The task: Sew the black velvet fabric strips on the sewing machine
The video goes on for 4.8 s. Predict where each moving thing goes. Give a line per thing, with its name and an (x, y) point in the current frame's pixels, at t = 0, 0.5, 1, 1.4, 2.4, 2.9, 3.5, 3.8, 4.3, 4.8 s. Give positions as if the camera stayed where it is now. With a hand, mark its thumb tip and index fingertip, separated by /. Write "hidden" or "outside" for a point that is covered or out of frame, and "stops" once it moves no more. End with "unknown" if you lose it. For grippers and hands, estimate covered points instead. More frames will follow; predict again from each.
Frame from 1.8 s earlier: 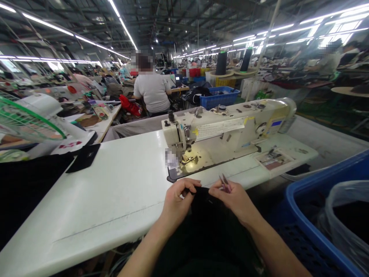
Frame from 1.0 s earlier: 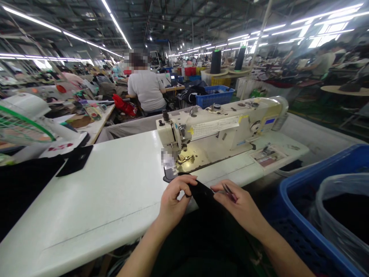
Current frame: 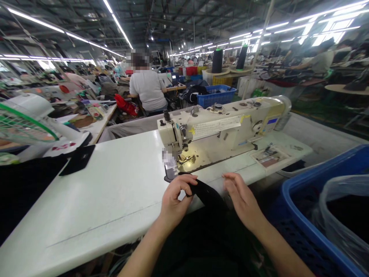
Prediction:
black velvet fabric piece with small label: (208, 196) (199, 194) (198, 196) (198, 198) (196, 199) (201, 200) stops
pink thread snips: (227, 178) (214, 195) (211, 191) (214, 192) (211, 193) (219, 187) (213, 194) (221, 188) (207, 192) (212, 191)
left hand: (190, 189)/(189, 197) (190, 188)/(187, 196) (193, 189)/(188, 197) (193, 189)/(188, 198) (193, 191)/(188, 196) (194, 192)/(190, 193) (192, 192)/(195, 191) (190, 188)/(189, 191) (194, 192)/(196, 193) (195, 192)/(200, 191)
right hand: (226, 181)/(224, 180) (209, 194)/(206, 190) (209, 192)/(206, 186) (205, 190)/(202, 192) (203, 192)/(203, 196) (209, 184)/(208, 187) (205, 193)/(207, 198) (207, 184)/(209, 190) (206, 192)/(206, 193) (208, 194)/(210, 195)

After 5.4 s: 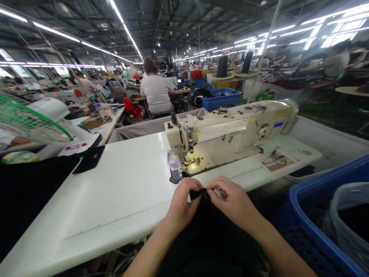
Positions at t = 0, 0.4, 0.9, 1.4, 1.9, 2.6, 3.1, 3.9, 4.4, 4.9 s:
black velvet fabric piece with small label: (204, 200) (204, 200) (204, 199) (204, 196) (208, 198) (214, 196) (211, 192) (204, 190) (205, 192) (207, 191)
pink thread snips: (219, 192) (217, 192) (220, 191) (216, 187) (223, 184) (237, 180) (228, 180) (215, 187) (217, 188) (220, 181)
left hand: (199, 191)/(199, 193) (203, 194)/(204, 191) (201, 193)/(200, 190) (207, 194)/(202, 188) (206, 190)/(202, 188) (204, 184)/(201, 183) (199, 180)/(201, 184) (201, 181)/(204, 183) (204, 182)/(208, 186) (201, 184)/(202, 185)
right hand: (211, 191)/(210, 194) (216, 189)/(214, 194) (213, 191)/(212, 194) (213, 187)/(212, 189) (209, 185)/(209, 190) (225, 174)/(225, 183) (218, 178)/(217, 183) (211, 186)/(207, 178) (211, 185)/(209, 185) (215, 180)/(218, 173)

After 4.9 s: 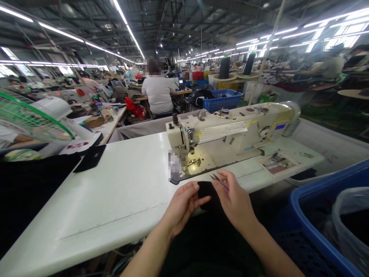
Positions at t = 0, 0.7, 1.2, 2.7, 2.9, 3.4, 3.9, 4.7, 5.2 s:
black velvet fabric piece with small label: (208, 193) (204, 192) (208, 195) (205, 192) (204, 193) (206, 193) (206, 194) (208, 201) (207, 201)
pink thread snips: (221, 182) (215, 189) (218, 185) (216, 191) (215, 192) (217, 191) (216, 193) (209, 197) (246, 176)
left hand: (202, 185)/(203, 186) (204, 185)/(207, 187) (209, 188)/(211, 191) (206, 186)/(207, 188) (205, 186)/(207, 188) (207, 187)/(209, 190) (207, 188)/(209, 189) (206, 197)/(213, 195) (208, 193)/(208, 197)
right hand: (216, 181)/(219, 175) (211, 189)/(210, 184) (214, 185)/(214, 180) (212, 189)/(211, 184) (212, 190)/(210, 186) (214, 190)/(211, 185) (213, 191)/(210, 188) (211, 191)/(212, 196) (235, 172)/(235, 179)

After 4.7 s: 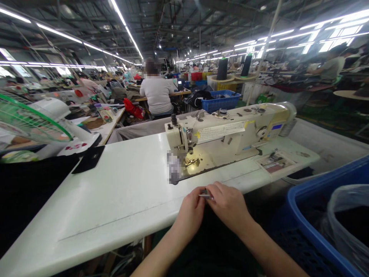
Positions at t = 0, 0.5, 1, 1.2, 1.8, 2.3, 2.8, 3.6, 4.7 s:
pink thread snips: (207, 196) (243, 175) (214, 190) (215, 191) (217, 190) (222, 187) (219, 189) (205, 208) (238, 177)
left hand: (204, 196)/(211, 194) (206, 192)/(206, 197) (207, 188)/(206, 191) (208, 189)/(207, 192) (212, 193)/(210, 194) (209, 192)/(204, 194) (199, 195)/(204, 196) (199, 197)/(200, 198) (197, 190)/(195, 187)
right hand: (210, 191)/(210, 195) (232, 172)/(232, 178) (212, 191)/(209, 186) (212, 190)/(208, 188) (208, 188)/(209, 190) (213, 183)/(214, 189) (213, 188)/(209, 190) (206, 200)/(207, 204) (221, 175)/(220, 183)

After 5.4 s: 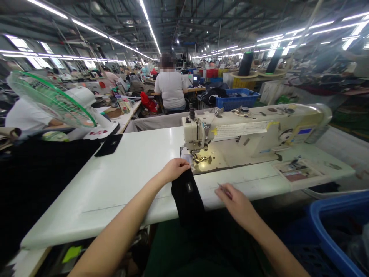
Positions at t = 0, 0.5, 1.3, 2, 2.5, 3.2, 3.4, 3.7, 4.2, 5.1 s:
black velvet fabric piece with small label: (187, 195) (192, 187) (189, 188) (189, 183) (189, 183) (189, 183) (189, 182) (191, 182) (189, 176) (188, 167)
pink thread snips: (225, 191) (239, 170) stops
left hand: (191, 167)/(189, 171) (191, 161)/(190, 164) (192, 163)/(193, 165) (191, 161)/(194, 161) (191, 161)/(194, 160) (191, 161)/(195, 160) (190, 160)/(194, 159) (191, 175)/(197, 173) (196, 202)/(203, 198) (195, 190)/(203, 186)
right hand: (217, 191)/(218, 196) (217, 169)/(215, 169) (206, 201)/(197, 199) (204, 198)/(198, 195) (204, 197)/(198, 195) (203, 196)/(198, 195) (203, 195)/(198, 195) (204, 199)/(199, 196) (205, 200)/(199, 196) (200, 185)/(197, 186)

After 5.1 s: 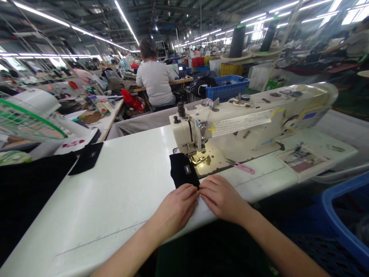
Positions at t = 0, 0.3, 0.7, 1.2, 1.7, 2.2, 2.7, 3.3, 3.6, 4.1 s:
black velvet fabric piece with small label: (184, 175) (183, 170) (181, 164) (177, 157) (174, 151) (173, 149) (172, 149) (171, 153) (168, 165) (169, 165)
left hand: (197, 202)/(206, 197) (195, 196)/(202, 191) (193, 187)/(199, 183) (190, 177)/(195, 175) (186, 169)/(192, 168) (186, 166)/(191, 164) (186, 167)/(191, 164) (183, 173)/(181, 159) (176, 188)/(176, 173) (167, 166)/(173, 159)
right hand: (203, 196)/(199, 196) (200, 190)/(197, 190) (198, 182)/(195, 182) (199, 174)/(194, 173) (198, 171)/(193, 170) (201, 176)/(194, 173) (201, 176)/(194, 173) (201, 178)/(193, 176) stops

